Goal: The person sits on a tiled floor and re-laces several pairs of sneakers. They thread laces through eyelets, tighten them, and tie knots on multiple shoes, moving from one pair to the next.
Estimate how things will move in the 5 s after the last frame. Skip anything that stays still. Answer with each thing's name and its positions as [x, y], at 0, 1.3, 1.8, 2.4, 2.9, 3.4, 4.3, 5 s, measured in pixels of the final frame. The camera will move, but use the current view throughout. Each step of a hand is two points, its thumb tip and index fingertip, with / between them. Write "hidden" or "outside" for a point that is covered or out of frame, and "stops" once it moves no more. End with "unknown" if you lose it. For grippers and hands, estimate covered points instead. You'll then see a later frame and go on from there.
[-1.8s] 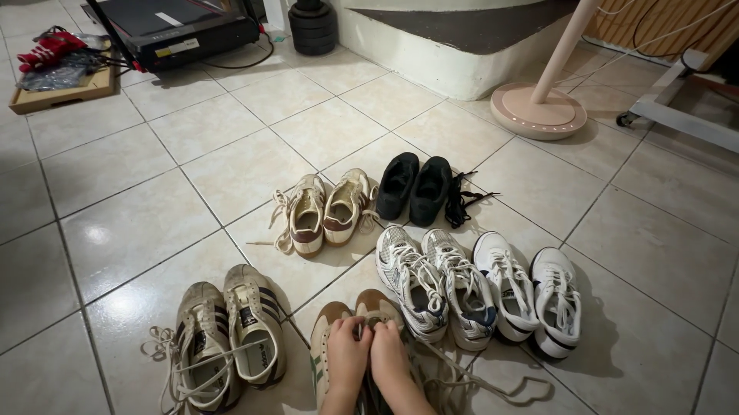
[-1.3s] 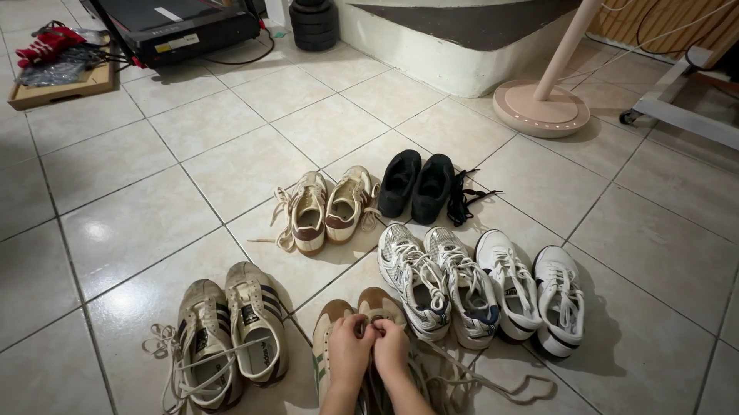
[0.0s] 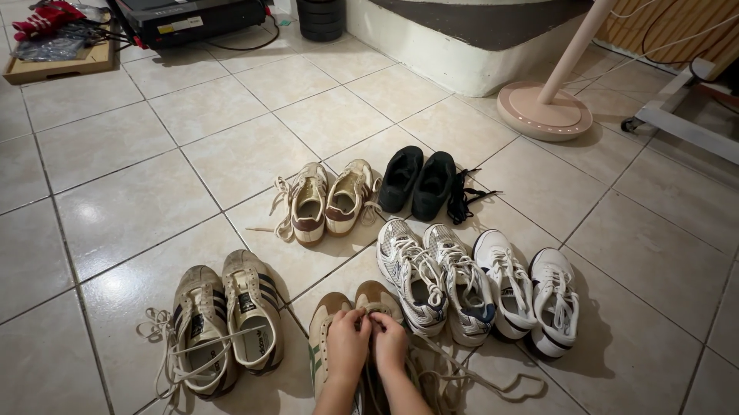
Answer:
beige shoelace: [445, 362] [447, 367] [451, 358] [450, 357] [448, 353] [367, 316] [397, 335] [417, 371]
tan sneaker with green stripes: [383, 344] [387, 354] [388, 353] [388, 350] [388, 348] [385, 351] [392, 370] [392, 370]
left hand: [366, 317]/[362, 311] [368, 321]/[366, 316] [360, 318]/[363, 312] [367, 318]/[366, 313] [367, 307]/[365, 306] [301, 283]/[303, 275] [370, 339]/[379, 324] [391, 380]/[399, 380]
right hand: [375, 320]/[375, 315] [369, 330]/[372, 325] [374, 324]/[375, 320] [376, 321]/[375, 317] [376, 317]/[377, 313] [374, 323]/[377, 320] [412, 340]/[406, 349] [452, 382]/[443, 387]

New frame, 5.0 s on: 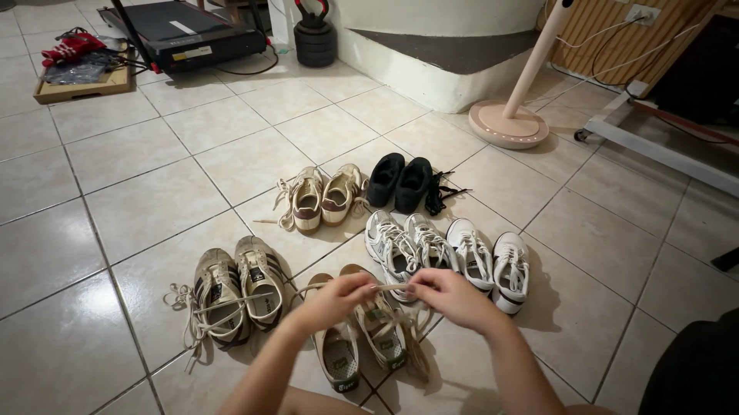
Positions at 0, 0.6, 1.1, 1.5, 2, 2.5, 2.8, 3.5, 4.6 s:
beige shoelace: [390, 287] [353, 292] [350, 287] [315, 280] [318, 298] [320, 300] [322, 299] [324, 297] [324, 293]
left hand: [372, 292]/[378, 297] [272, 302]/[269, 307] [382, 292]/[385, 280] [356, 282]/[354, 280] [360, 283]/[359, 287] [361, 286]/[359, 292] [360, 286]/[360, 290] [359, 288]/[361, 285] [362, 288]/[363, 281]
right hand: [414, 291]/[408, 297] [430, 283]/[429, 282] [386, 284]/[388, 278] [383, 281]/[384, 274] [378, 282]/[371, 279] stops

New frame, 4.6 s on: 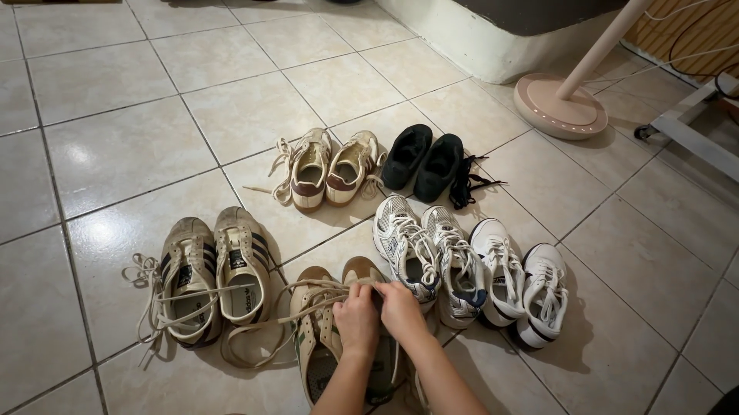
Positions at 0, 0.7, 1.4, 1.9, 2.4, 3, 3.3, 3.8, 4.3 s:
beige shoelace: [321, 300] [320, 301] [385, 294] [392, 294] [379, 298] [386, 296] [375, 299] [368, 301] [366, 305]
tan sneaker with green stripes: [375, 331] [372, 337] [375, 340] [371, 342] [373, 345] [365, 338] [368, 346] stops
left hand: [367, 300]/[369, 290] [370, 300]/[368, 277] [372, 309]/[372, 280] [357, 306]/[363, 283] [369, 316]/[368, 281] [367, 306]/[364, 281] [361, 295]/[358, 293] [351, 306]/[350, 301] [349, 303]/[345, 299]
right hand: [387, 295]/[377, 284] [402, 278]/[400, 276] [402, 310]/[402, 293] [501, 296]/[500, 300] [394, 311]/[394, 297] [459, 321]/[457, 322] [391, 304]/[396, 297] [380, 306]/[385, 307] [366, 319]/[382, 304]

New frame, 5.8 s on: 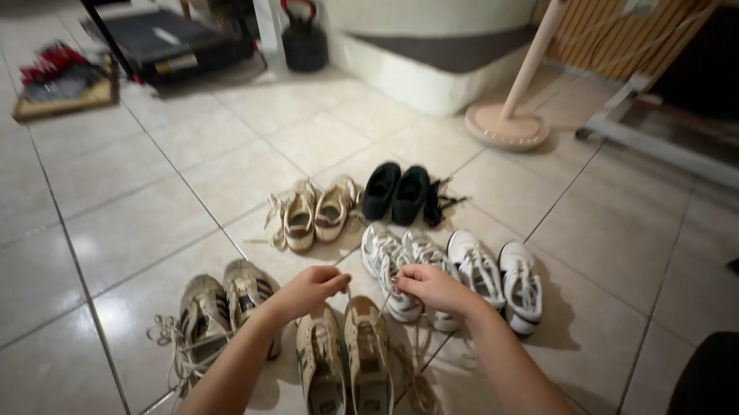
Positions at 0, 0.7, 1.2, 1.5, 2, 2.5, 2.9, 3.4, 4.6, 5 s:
beige shoelace: [365, 318] [399, 373] [379, 378] [374, 334] [364, 319] [356, 318] [371, 337] [382, 403] [375, 293] [378, 308]
tan sneaker with green stripes: [368, 360] [368, 360] [368, 360] [368, 360] [376, 351] [374, 359] [380, 386] [380, 386] [377, 363] [372, 344]
left hand: [347, 275]/[346, 289] [400, 146]/[415, 155] [385, 179]/[395, 167] [360, 272]/[346, 267] [360, 320]/[355, 324] [328, 295]/[331, 301] [340, 239]/[350, 243] [410, 49]/[417, 54] [359, 119]/[367, 119] [363, 288]/[364, 292]
right hand: [398, 281]/[400, 292] [463, 151]/[436, 162] [424, 217]/[409, 207] [386, 321]/[386, 308] [369, 325]/[367, 319] [364, 329]/[366, 324] [391, 263]/[381, 251] [473, 148]/[476, 75] [383, 319]/[387, 316] [386, 316]/[389, 315]

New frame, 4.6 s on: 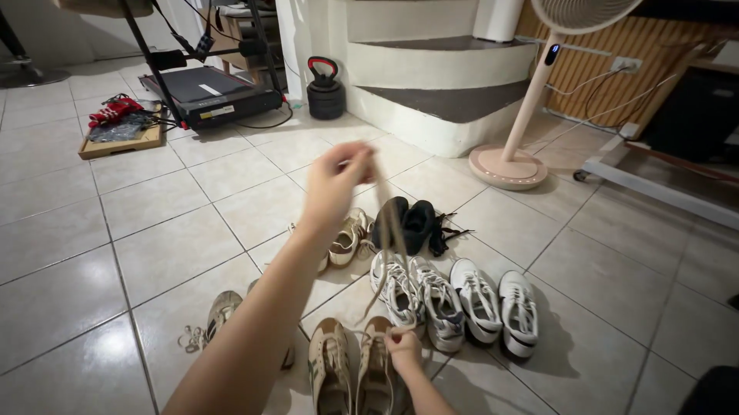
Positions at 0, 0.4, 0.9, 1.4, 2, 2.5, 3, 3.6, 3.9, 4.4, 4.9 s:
beige shoelace: [375, 302] [379, 325] [375, 324] [370, 214] [386, 208] [398, 231] [371, 344] [363, 330] [368, 342] [377, 349] [389, 328]
tan sneaker with green stripes: [376, 371] [373, 356] [373, 355] [372, 360] stops
left hand: [364, 158]/[370, 158] [367, 305]/[367, 309] [364, 293]/[366, 296] [379, 36]/[385, 47] [412, 66]/[407, 78] [419, 45]/[427, 59] [195, 208]/[201, 205] [362, 335]/[355, 328] [352, 346]/[347, 348] [345, 347]/[341, 350] [379, 334]/[375, 321]
right hand: [384, 334]/[388, 332] [387, 333]/[390, 333] [380, 338]/[391, 326] [371, 347]/[381, 328] [390, 177]/[384, 172] [423, 102]/[414, 92] [494, 273]/[491, 273] [377, 338]/[372, 329] [382, 349]/[384, 342] [401, 362]/[402, 365] [402, 321]/[404, 326]

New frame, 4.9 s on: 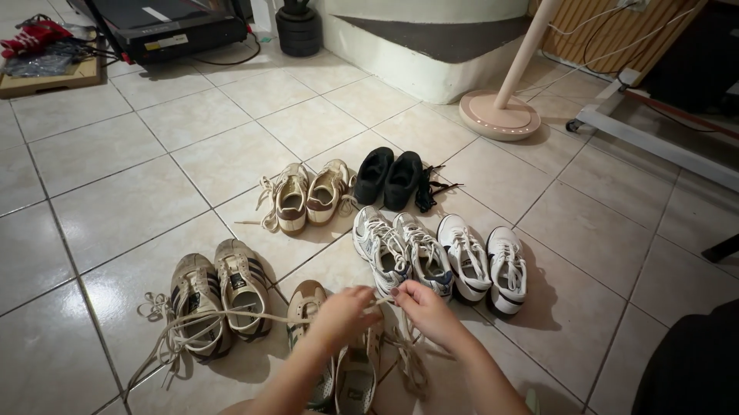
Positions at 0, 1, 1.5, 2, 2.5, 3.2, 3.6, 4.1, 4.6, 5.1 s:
beige shoelace: [381, 302] [367, 308] [367, 316] [370, 315] [369, 313] [356, 317] [349, 311] [352, 300] [346, 298] [324, 302]
tan sneaker with green stripes: [360, 361] [360, 361] [360, 361] [365, 336] [362, 338] [365, 349] [358, 348] [361, 331] stops
left hand: [370, 308]/[365, 293] [344, 230]/[345, 235] [357, 268]/[357, 252] [364, 327]/[362, 318] [364, 322]/[366, 313] [232, 346]/[246, 340] [251, 357]/[255, 351] [352, 324]/[345, 322] stops
right hand: [396, 296]/[398, 300] [435, 317]/[431, 313] [382, 321]/[378, 320] [377, 318]/[379, 312] [375, 325]/[376, 317] [378, 326]/[382, 322] [368, 308]/[375, 310] [371, 300]/[373, 311] [356, 289]/[356, 287] [328, 288]/[324, 283]

